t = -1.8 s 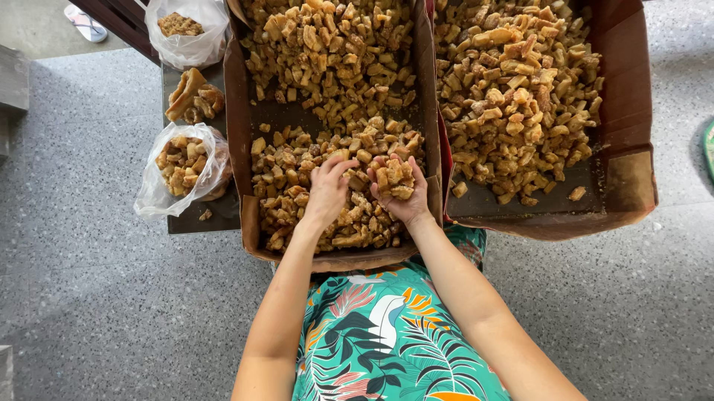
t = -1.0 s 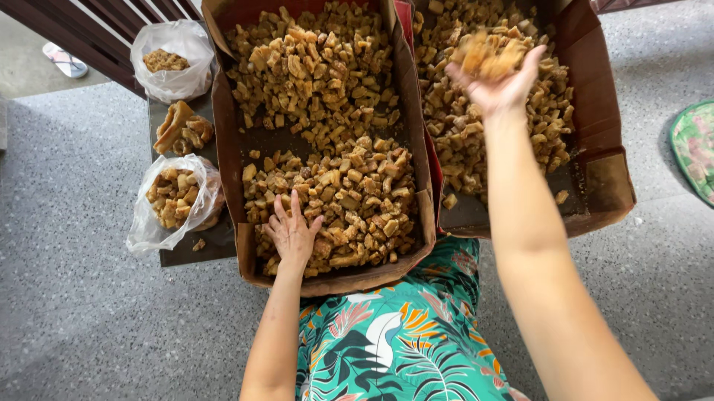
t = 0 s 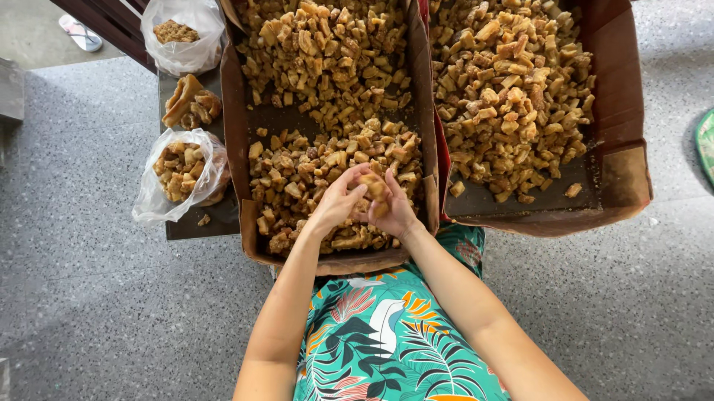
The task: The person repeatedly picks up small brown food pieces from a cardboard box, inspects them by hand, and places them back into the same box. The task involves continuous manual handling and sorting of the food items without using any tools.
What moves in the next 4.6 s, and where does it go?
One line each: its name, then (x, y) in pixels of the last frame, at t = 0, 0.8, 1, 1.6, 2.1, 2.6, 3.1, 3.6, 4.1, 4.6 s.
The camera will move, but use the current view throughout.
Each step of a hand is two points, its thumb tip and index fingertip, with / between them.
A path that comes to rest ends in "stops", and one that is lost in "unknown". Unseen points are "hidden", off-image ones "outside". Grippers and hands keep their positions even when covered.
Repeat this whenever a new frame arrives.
left hand: (364, 187)/(365, 165) (366, 189)/(365, 172) (371, 189)/(367, 177) (368, 181)/(360, 173) (365, 182)/(355, 176) (343, 173)/(351, 167) (358, 188)/(350, 165) (357, 192)/(351, 175) (339, 181)/(347, 173) (358, 191)/(347, 167)
right hand: (390, 169)/(361, 171) (386, 167)/(368, 181) (396, 164)/(372, 167) (385, 169)/(364, 179) (374, 178)/(360, 179) (387, 171)/(368, 170) (381, 173)/(367, 167) (370, 182)/(360, 182) (377, 185)/(367, 180) (366, 188)/(361, 177)

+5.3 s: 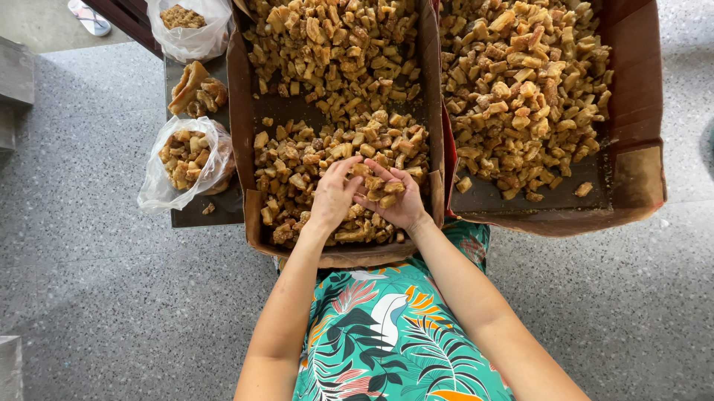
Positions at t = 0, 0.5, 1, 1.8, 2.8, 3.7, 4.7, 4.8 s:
left hand: (358, 180)/(359, 158) (362, 190)/(368, 176) (365, 176)/(371, 179) (359, 177)/(363, 167) (352, 161)/(358, 154) (338, 192)/(332, 177) (352, 176)/(360, 146) (341, 177)/(351, 152)
right hand: (393, 170)/(366, 161) (394, 167)/(365, 159) (396, 166)/(376, 163) (410, 157)/(370, 160) (388, 168)/(366, 166) (409, 155)/(385, 152) (397, 160)/(370, 156) (398, 158)/(370, 155)

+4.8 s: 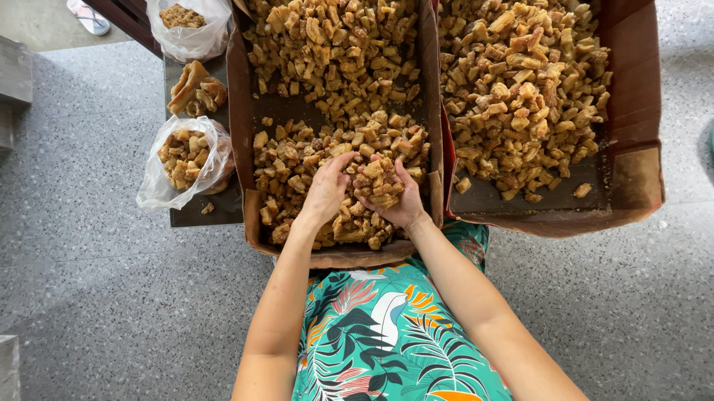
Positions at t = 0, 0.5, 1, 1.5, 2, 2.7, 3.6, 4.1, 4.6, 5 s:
handful of small brown food pieces: (379, 184) (389, 184) (536, 34) hidden hidden hidden hidden hidden hidden hidden
handful of small brown food pieces: hidden hidden hidden hidden (375, 188) (413, 176) (386, 194) (389, 191) (399, 196) (398, 193)
long brown fried food piece: hidden hidden hidden hidden hidden hidden (341, 184) (240, 132) (202, 88) (201, 80)
left hand: (344, 177)/(354, 152) (361, 222)/(352, 185) (358, 248)/(361, 204) (352, 224)/(347, 198) (366, 187)/(372, 168) (356, 190)/(353, 175) (325, 175)/(346, 165) (250, 148)/(232, 128) (206, 107)/(192, 84) (274, 112)/(264, 88)
right hand: (401, 158)/(373, 155) (401, 162)/(385, 155) (591, 40)/(543, 48) (398, 164)/(386, 161) (404, 164)/(383, 160) (426, 152)/(409, 152) (394, 168)/(374, 169) (400, 167)/(379, 165) (415, 171)/(387, 168) (413, 167)/(389, 162)

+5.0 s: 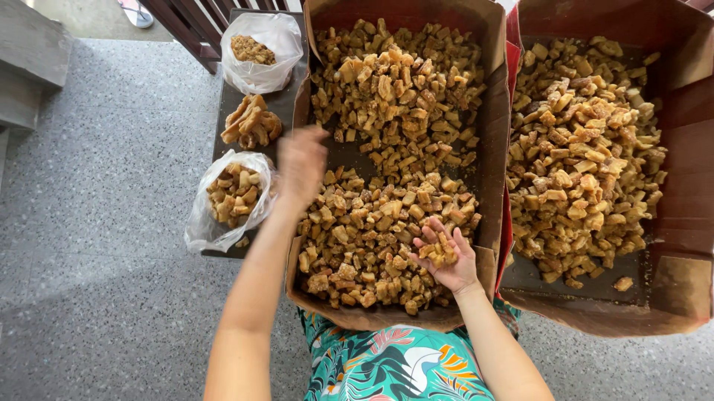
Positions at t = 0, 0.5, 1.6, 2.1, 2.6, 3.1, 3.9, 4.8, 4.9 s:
handful of small brown food pieces: (440, 252) (440, 248) (429, 244) (428, 245) (454, 239) (447, 241) (448, 238) (430, 248) (431, 247)
left hand: (323, 151)/(317, 125) (393, 236)/(389, 208) (440, 225)/(434, 203) (430, 216)/(442, 216) (403, 241)/(404, 223) (377, 248)/(372, 234) (370, 235)/(361, 218) (412, 233)/(415, 228) (421, 236)/(417, 229)
right hand: (459, 228)/(433, 218) (461, 226)/(435, 216) (452, 224)/(421, 217) (455, 220)/(421, 214) (479, 219)/(459, 211) (467, 220)/(455, 212) (470, 217)/(453, 213) (447, 223)/(427, 219) (446, 224)/(426, 216)

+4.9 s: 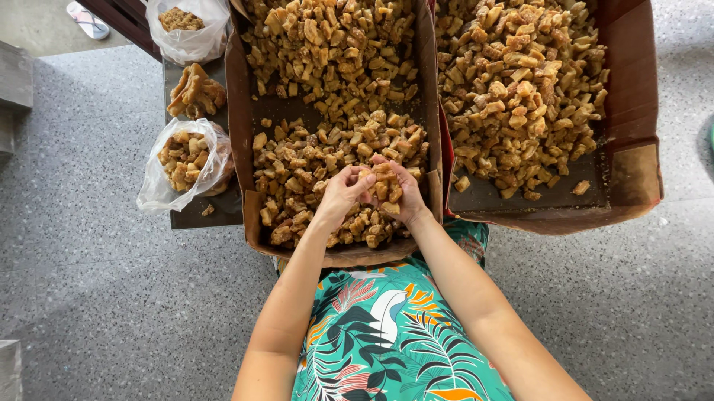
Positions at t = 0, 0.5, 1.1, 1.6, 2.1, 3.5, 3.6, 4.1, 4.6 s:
handful of small brown food pieces: (385, 187) (427, 151) hidden hidden hidden hidden hidden hidden hidden
handful of small brown food pieces: hidden (344, 181) (363, 181) (367, 185) (372, 181) (394, 192) (392, 191) (381, 199) (375, 190)
left hand: (370, 175)/(370, 172) (353, 180)/(349, 176) (363, 188)/(361, 175) (365, 192)/(358, 180) (368, 193)/(366, 172) (309, 175)/(309, 163) (318, 186)/(315, 170) (344, 182)/(351, 178) (362, 185)/(367, 180)
right hand: (395, 161)/(375, 158) (456, 117)/(431, 121) (370, 177)/(362, 166) (373, 189)/(367, 179) (385, 175)/(377, 176) (401, 163)/(389, 176) (398, 164)/(382, 169) (382, 174)/(367, 168) (382, 173)/(368, 175)

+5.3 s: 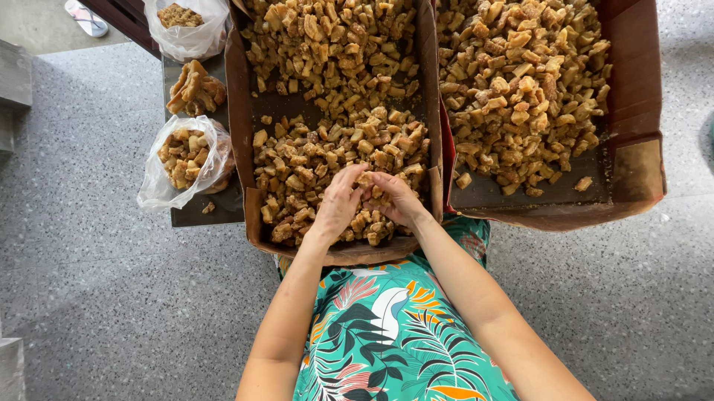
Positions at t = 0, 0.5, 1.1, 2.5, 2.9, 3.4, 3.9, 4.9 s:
handful of small brown food pieces: (373, 189) (372, 183) (369, 183) (403, 171) (379, 181) (386, 180) (379, 182) (390, 181)
left hand: (362, 190)/(366, 164) (359, 179)/(360, 171) (353, 177)/(359, 171) (346, 214)/(349, 198) (359, 165)/(373, 158) (367, 155)/(367, 159) (362, 174)/(352, 164) (383, 182)/(385, 171)
right hand: (377, 173)/(366, 177) (371, 182)/(365, 167) (376, 176)/(366, 169) (422, 149)/(403, 149) (409, 153)/(377, 152) (409, 154)/(381, 153) (389, 165)/(375, 162) (406, 154)/(380, 151)

